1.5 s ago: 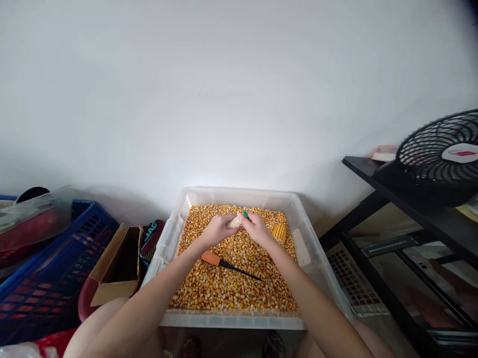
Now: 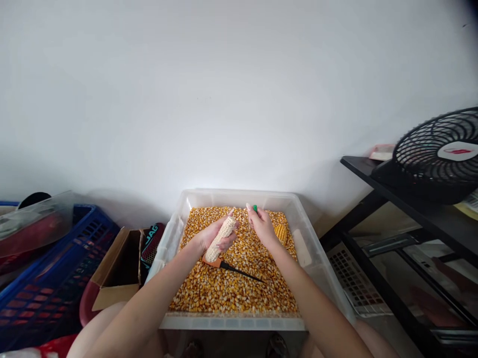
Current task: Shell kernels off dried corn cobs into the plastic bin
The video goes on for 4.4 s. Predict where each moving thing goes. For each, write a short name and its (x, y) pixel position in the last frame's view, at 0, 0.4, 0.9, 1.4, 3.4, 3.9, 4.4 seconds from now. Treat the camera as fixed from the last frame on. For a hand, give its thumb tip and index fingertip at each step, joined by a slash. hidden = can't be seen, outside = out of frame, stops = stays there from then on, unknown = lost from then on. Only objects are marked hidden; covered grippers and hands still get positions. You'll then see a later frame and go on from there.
bare pale corn cob: (220, 239) (220, 241) (220, 242) (221, 242) (124, 241) hidden hidden
yellow ear of dried corn: (280, 235) (280, 235) (280, 235) (280, 235) (280, 235) (277, 248) hidden
green-handled pick tool: (255, 209) (244, 222) (239, 221) (239, 222) (256, 216) hidden hidden
left hand: (231, 213)/(234, 230) (232, 215)/(228, 238) (234, 218)/(227, 240) (236, 216)/(233, 237) (136, 220)/(137, 221) unknown
right hand: (247, 207)/(252, 221) (235, 223)/(241, 230) (235, 224)/(235, 229) (236, 224)/(238, 229) (251, 214)/(252, 221) (269, 226)/(277, 228) unknown

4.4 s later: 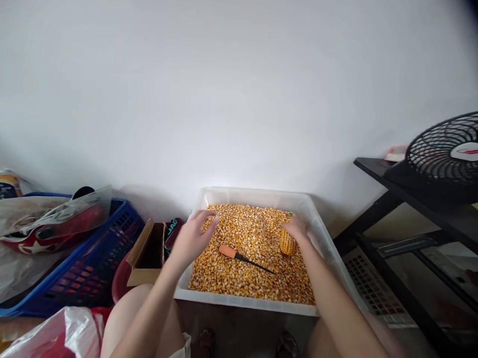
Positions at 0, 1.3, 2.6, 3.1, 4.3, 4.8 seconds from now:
green-handled pick tool: hidden (269, 206) (271, 209) (265, 217) (269, 210) (268, 210)
left hand: (216, 222)/(219, 218) (242, 195)/(251, 203) (243, 196)/(253, 205) (245, 198)/(251, 206) (254, 204)/(254, 212) (251, 201)/(254, 211)

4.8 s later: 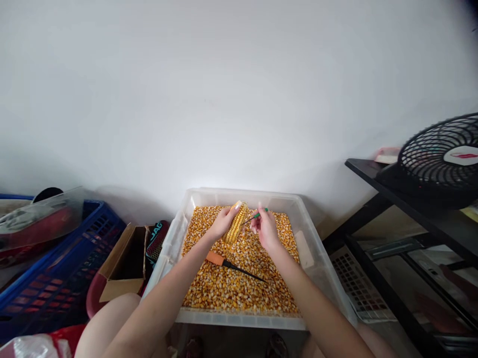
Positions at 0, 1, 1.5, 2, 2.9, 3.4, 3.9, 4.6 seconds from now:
yellow ear of dried corn: (235, 224) (233, 222) (230, 218) (229, 217) (228, 217) (229, 219) (230, 220) hidden
green-handled pick tool: (258, 215) (254, 223) (257, 217) (252, 222) (249, 223) (247, 226) stops
left hand: (240, 206)/(244, 216) (234, 201)/(240, 212) (234, 200)/(236, 212) (224, 196)/(234, 206) (223, 196)/(234, 208) unknown
right hand: (260, 203)/(255, 215) (247, 218)/(246, 227) (254, 211)/(249, 220) (247, 218)/(245, 226) (245, 219)/(244, 228) (242, 222)/(240, 230) (239, 222)/(237, 231) (259, 208)/(251, 223)

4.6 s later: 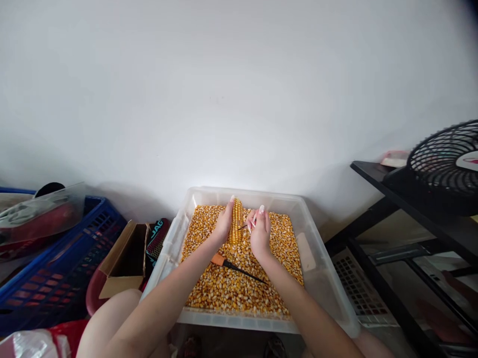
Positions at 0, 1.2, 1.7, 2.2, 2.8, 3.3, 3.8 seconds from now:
yellow ear of dried corn: hidden (230, 216) (229, 217) (246, 234) stops
green-handled pick tool: (247, 225) (243, 228) (253, 224) (267, 219) (263, 219) (259, 221) (259, 221)
right hand: (262, 208)/(254, 224) (236, 229)/(235, 223) (258, 206)/(250, 213) (284, 201)/(277, 213) (284, 203)/(277, 216) (277, 206)/(272, 223) (276, 205)/(275, 220)

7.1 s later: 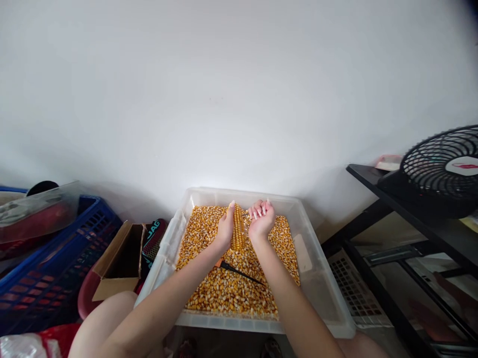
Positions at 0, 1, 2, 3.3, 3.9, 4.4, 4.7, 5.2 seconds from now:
left hand: (235, 205)/(242, 212) (238, 205)/(237, 216) (235, 203)/(238, 214) (238, 204)/(244, 213) (241, 206)/(245, 219) (240, 208)/(237, 220) (243, 208)/(241, 215) (241, 209)/(238, 219)
right hand: (267, 200)/(264, 215) (265, 203)/(265, 213) (264, 202)/(265, 213) (271, 200)/(272, 212) (275, 200)/(275, 212) (268, 203)/(268, 215) stops

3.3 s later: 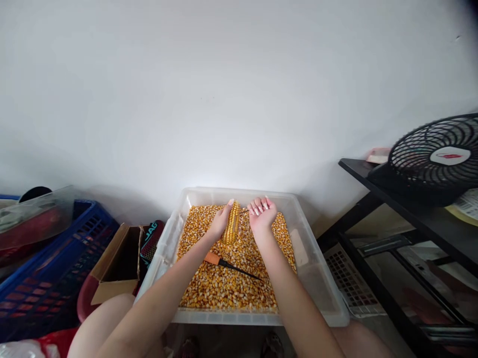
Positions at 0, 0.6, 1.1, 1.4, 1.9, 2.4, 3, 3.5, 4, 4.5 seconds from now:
left hand: (233, 202)/(239, 212) (236, 204)/(240, 217) (235, 206)/(233, 219) (238, 207)/(237, 213) (236, 207)/(233, 218) (236, 206)/(233, 219) (232, 203)/(235, 215) (235, 205)/(242, 214) (236, 206)/(241, 217) (238, 208)/(236, 220)

